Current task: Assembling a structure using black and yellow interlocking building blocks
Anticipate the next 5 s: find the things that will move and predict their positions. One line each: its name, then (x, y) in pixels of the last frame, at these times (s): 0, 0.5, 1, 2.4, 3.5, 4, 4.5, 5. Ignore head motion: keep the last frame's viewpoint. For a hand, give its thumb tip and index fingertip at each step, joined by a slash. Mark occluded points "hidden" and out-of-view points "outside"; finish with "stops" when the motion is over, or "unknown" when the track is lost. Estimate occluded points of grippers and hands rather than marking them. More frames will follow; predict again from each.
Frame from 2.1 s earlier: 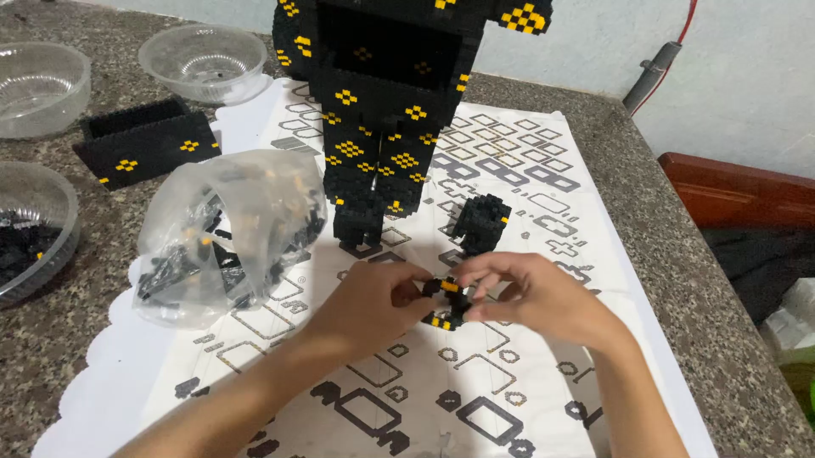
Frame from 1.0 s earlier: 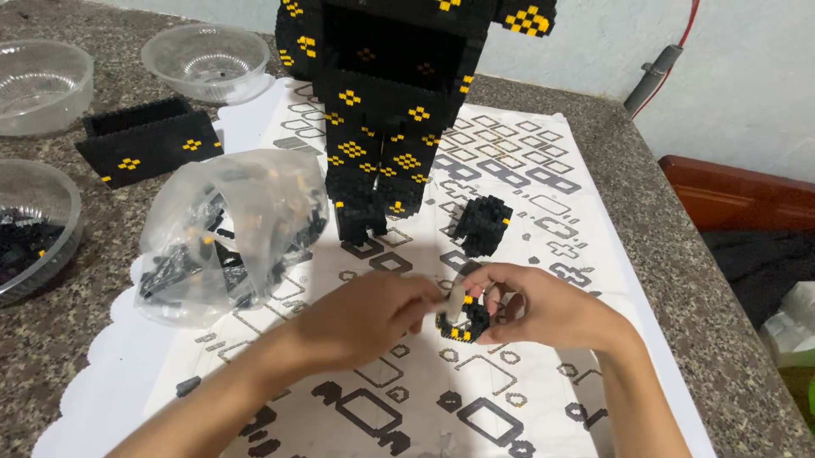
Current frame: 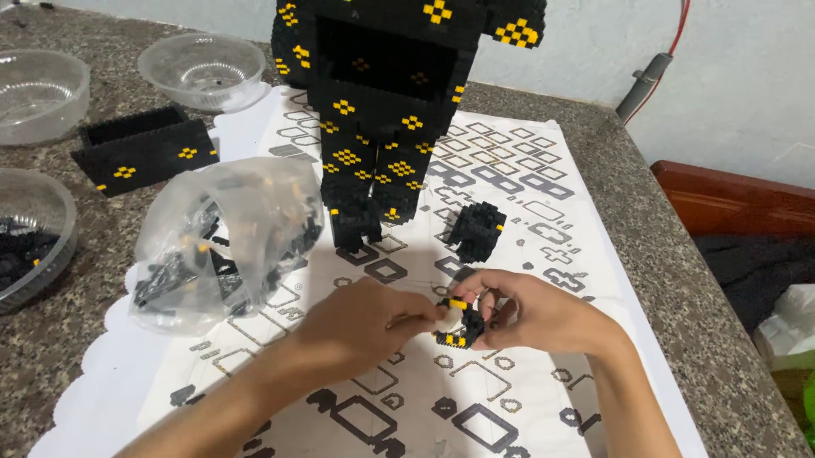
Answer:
small black and yellow block ring: (460, 323) (453, 325) (449, 324) (441, 324) (440, 322) (437, 325) stops
small translucent white plastic hammer: (444, 317) (451, 298) (445, 311) (433, 288) (442, 279) (432, 293) (437, 272) (445, 282)
left hand: (425, 318)/(441, 332) (437, 303)/(452, 301) (431, 314)/(442, 320) (423, 301)/(429, 306) (432, 285)/(442, 280) (422, 297)/(434, 293) (425, 276)/(440, 269) (452, 284)/(418, 322)
right hand: (476, 348)/(462, 309) (482, 337)/(445, 296) (451, 346)/(433, 285) (450, 352)/(436, 276) (451, 354)/(440, 293) (445, 350)/(431, 284) (445, 346)/(433, 301) (442, 340)/(458, 312)

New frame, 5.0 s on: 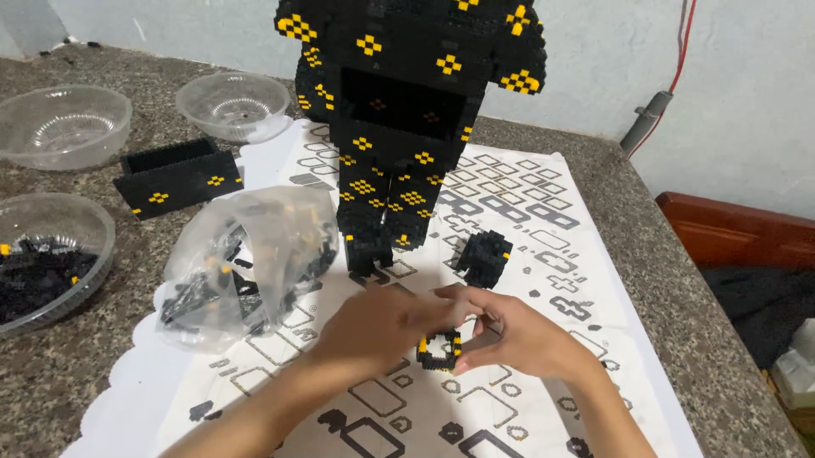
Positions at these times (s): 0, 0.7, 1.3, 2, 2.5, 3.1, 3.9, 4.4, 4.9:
small black and yellow block ring: (439, 349) (438, 349) (437, 350) (441, 346) (515, 259) (496, 271) (457, 294) (471, 274) (474, 269)
small translucent white plastic hammer: (452, 307) (447, 317) (429, 325) (430, 316) (424, 297) (419, 314) (414, 316) stops
left hand: (459, 309)/(427, 345) (455, 315)/(455, 320) (422, 330)/(423, 347) (422, 320)/(422, 343) (402, 298)/(420, 287) (407, 312)/(412, 297) (436, 307)/(451, 291) (371, 246)/(375, 230) (364, 271)/(351, 221)
right hand: (449, 363)/(465, 336) (449, 367)/(431, 293) (449, 367)/(431, 296) (451, 365)/(432, 298) (510, 290)/(525, 231) (510, 265)/(509, 246) (465, 311)/(458, 269) (495, 286)/(490, 268) (496, 284)/(491, 268)

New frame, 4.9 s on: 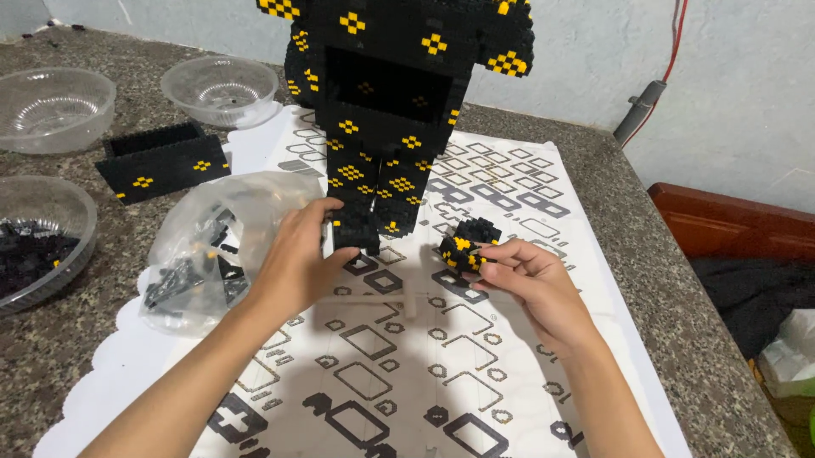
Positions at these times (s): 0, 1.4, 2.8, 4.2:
small black and yellow block ring: (462, 254) (458, 257) (422, 278) (434, 285)
chunky black block assembly with a yellow dot: (354, 233) (435, 316) (453, 324) (455, 333)
left hand: (352, 256)/(339, 206) (428, 349)/(430, 291) (426, 293)/(426, 273) (433, 310)/(438, 302)
right hand: (483, 269)/(479, 253) (483, 267)/(466, 250) (458, 359)/(437, 282) (472, 365)/(448, 291)

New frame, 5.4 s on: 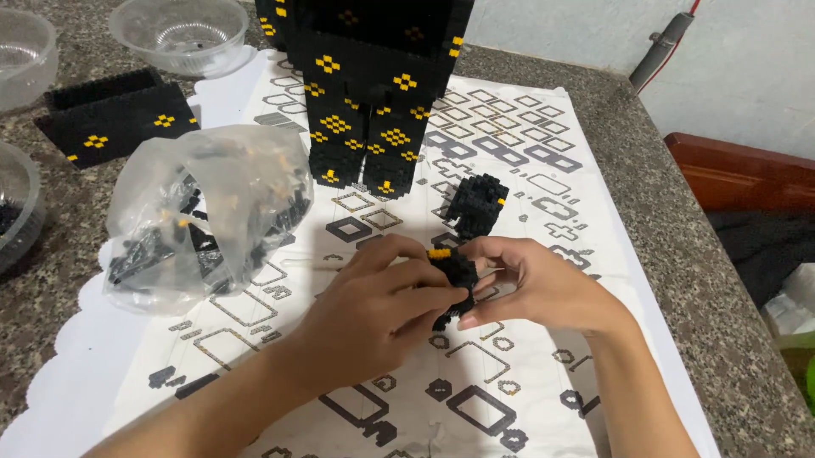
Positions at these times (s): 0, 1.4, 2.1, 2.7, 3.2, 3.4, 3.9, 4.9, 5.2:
small black and yellow block ring: (450, 270) (449, 271) (447, 271) (449, 274) (451, 256) (452, 251) (448, 248) (468, 249) (472, 251)
chunky black block assembly with a yellow dot: (453, 303) (445, 307) (445, 307) (444, 309) (444, 288) (440, 284) (437, 280) (431, 258) (427, 259)
left hand: (450, 305)/(467, 290) (426, 279)/(436, 236) (436, 285)/(437, 253) (438, 291)/(442, 256) (438, 274)/(444, 231) (444, 289)/(441, 221) (438, 285)/(435, 217) (434, 276)/(437, 217) (440, 277)/(443, 236)
right hand: (461, 325)/(450, 279) (473, 289)/(450, 245) (472, 291)/(449, 247) (471, 298)/(451, 262) (482, 277)/(453, 226) (476, 265)/(448, 226) (471, 263)/(448, 226) (483, 271)/(449, 214) (490, 269)/(451, 212)

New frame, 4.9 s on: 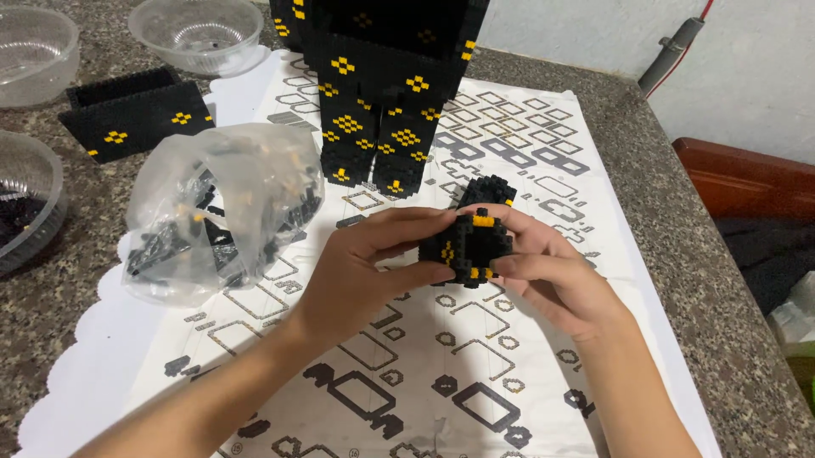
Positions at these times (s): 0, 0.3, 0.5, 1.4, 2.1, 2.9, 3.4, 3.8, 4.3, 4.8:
small black and yellow block ring: (478, 248) (482, 250) (483, 250) (481, 239) (487, 248) (463, 247) (457, 241) (446, 222) (427, 217) (450, 242)
chunky black block assembly with a yellow dot: (442, 256) (438, 257) (437, 258) (453, 269) (472, 285) (477, 288) (475, 287) (476, 282) (480, 272) (473, 297)
left hand: (444, 273)/(448, 216) (450, 275)/(455, 234) (452, 278)/(453, 232) (446, 269)/(449, 227) (456, 290)/(457, 249) (443, 270)/(447, 246) (436, 257)/(445, 231) (425, 241)/(439, 218) (415, 227)/(419, 223) (436, 268)/(448, 243)
right hand: (492, 270)/(459, 214) (499, 268)/(461, 211) (504, 266)/(462, 212) (508, 246)/(473, 232) (512, 234)/(499, 261) (518, 229)/(465, 262) (514, 230)/(480, 269) (500, 226)/(446, 252) (497, 219)/(455, 236) (476, 261)/(454, 258)

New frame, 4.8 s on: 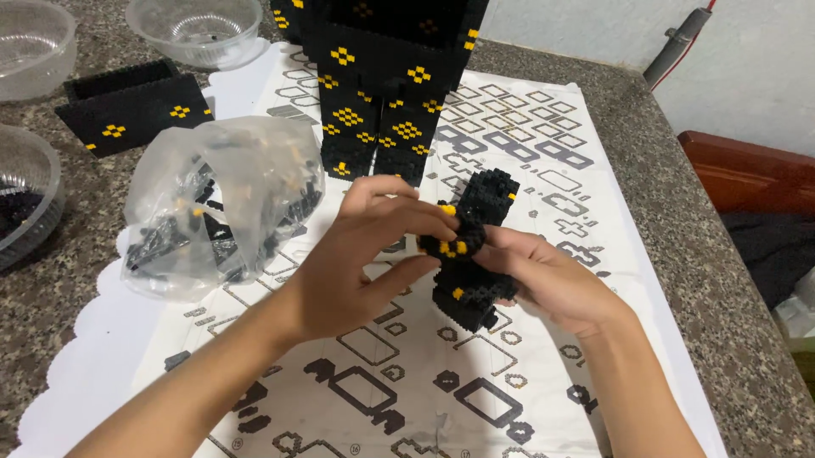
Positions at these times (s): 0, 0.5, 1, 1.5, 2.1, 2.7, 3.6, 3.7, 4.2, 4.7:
small black and yellow block ring: (451, 234) (448, 241) (444, 244) (439, 237) (408, 231) (393, 231) (402, 235) (402, 236) (397, 233) (402, 237)
chunky black block assembly with a yellow dot: (474, 291) (470, 300) (466, 303) (468, 304) (477, 283) (483, 260) (478, 263) (476, 264) (475, 266) (471, 268)
left hand: (436, 261)/(448, 235) (440, 268)/(464, 242) (443, 274)/(458, 232) (434, 255)/(443, 210) (414, 229)/(424, 206) (404, 216)/(418, 210) (420, 241)/(427, 227) (421, 240)/(428, 228) (408, 230)/(418, 227) (403, 240)/(418, 230)
right hand: (477, 255)/(455, 252) (472, 267)/(454, 265) (468, 269)/(447, 269) (469, 268)/(439, 265) (483, 251)/(450, 244) (494, 215)/(462, 213) (490, 221)/(457, 220) (488, 223)/(457, 222) (485, 224)/(453, 223) (482, 227)/(447, 226)

